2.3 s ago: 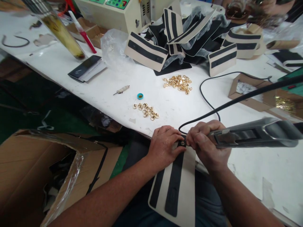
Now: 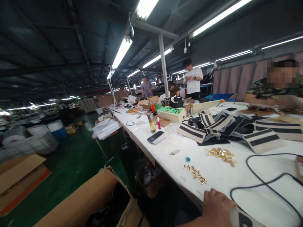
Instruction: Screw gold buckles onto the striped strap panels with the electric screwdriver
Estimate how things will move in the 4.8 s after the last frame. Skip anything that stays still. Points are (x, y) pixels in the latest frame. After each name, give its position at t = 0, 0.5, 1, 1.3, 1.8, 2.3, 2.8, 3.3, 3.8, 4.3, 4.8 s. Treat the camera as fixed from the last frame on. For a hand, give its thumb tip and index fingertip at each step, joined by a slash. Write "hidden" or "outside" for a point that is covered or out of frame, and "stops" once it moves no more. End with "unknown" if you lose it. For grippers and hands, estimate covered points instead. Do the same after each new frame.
striped strap panel with black face: (246, 219) (243, 220) outside outside (201, 223) (201, 216) (213, 214) (216, 212) (217, 212) (220, 215) (223, 212)
gold ring buckle: hidden hidden hidden hidden (204, 177) (206, 198) (216, 206) (224, 209) (225, 209) (227, 214) (225, 209)
left hand: outside/(245, 210) outside/(237, 207) (199, 212)/(210, 210) (189, 207)/(187, 212) (190, 199)/(191, 199) (194, 194)/(197, 195) (210, 205)/(213, 204) (215, 212)/(215, 206) (215, 210)/(217, 207) (221, 222)/(218, 209) outside/(219, 208)

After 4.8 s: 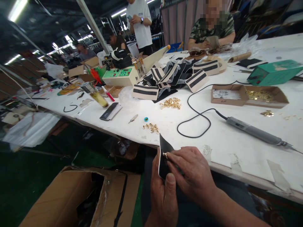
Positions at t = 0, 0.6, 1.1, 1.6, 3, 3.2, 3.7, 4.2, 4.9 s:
striped strap panel with black face: (164, 159) (174, 162) (185, 175) (189, 170) (189, 143) (190, 144) (190, 144) (189, 144) (195, 148)
left hand: (169, 173)/(163, 154) (185, 199)/(165, 154) (186, 145)/(177, 132) (188, 144)/(185, 135) (189, 151)/(187, 139) (186, 151)/(184, 135) (193, 158)/(190, 147) (194, 157)/(190, 146) (193, 154)/(188, 144)
right hand: (172, 162)/(167, 157) (174, 166)/(172, 162) (190, 147)/(185, 148) (191, 145)/(189, 149) (194, 149)/(190, 147) (194, 149)/(191, 147) (194, 148)/(191, 146) (195, 148)/(191, 143) (178, 110)/(179, 110)

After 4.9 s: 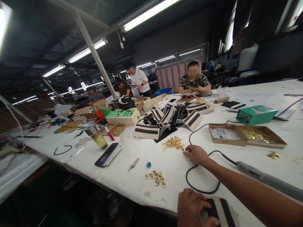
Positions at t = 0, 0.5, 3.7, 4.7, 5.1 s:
striped strap panel with black face: (221, 214) outside outside outside outside
left hand: (221, 224)/(210, 207) (222, 226)/(213, 209) (218, 220)/(215, 207) (222, 218)/(215, 204) (221, 218)/(215, 205)

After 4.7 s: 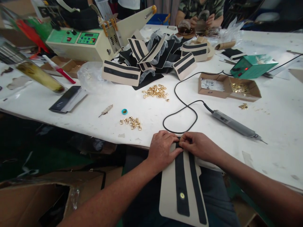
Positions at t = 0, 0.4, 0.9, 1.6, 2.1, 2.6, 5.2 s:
grey electric screwdriver: (235, 125) (235, 125) (235, 125) (248, 109) (219, 116) (212, 116) hidden
right hand: (182, 144)/(184, 146) (181, 144)/(183, 143) (187, 138)/(187, 139) (248, 111)/(235, 113) (192, 125)/(196, 132) (185, 126)/(191, 134) unknown

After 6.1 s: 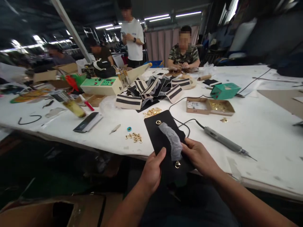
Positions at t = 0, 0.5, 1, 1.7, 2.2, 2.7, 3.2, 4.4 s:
striped strap panel with black face: (168, 145) (161, 144) (164, 152) (170, 149) (171, 149) (170, 162) (175, 166) (176, 171)
left hand: (160, 146)/(168, 144) (159, 146)/(164, 146) (161, 146)/(164, 146) (167, 146)/(168, 155) (166, 143)/(170, 142) (162, 143)/(166, 140) (168, 148)/(173, 148) (168, 146)/(173, 152)
right hand: (179, 142)/(185, 151) (173, 163)/(173, 159) (175, 167)/(171, 164) (179, 172)/(171, 169) (189, 159)/(188, 150) (189, 161)/(188, 152) (173, 153)/(173, 150) (175, 156)/(174, 153)

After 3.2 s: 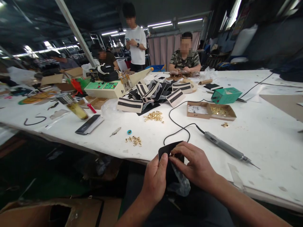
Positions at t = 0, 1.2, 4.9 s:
striped strap panel with black face: (176, 97) (176, 97) (123, 175)
left hand: (167, 153)/(173, 154) (167, 151)/(173, 157) (119, 171)/(124, 169)

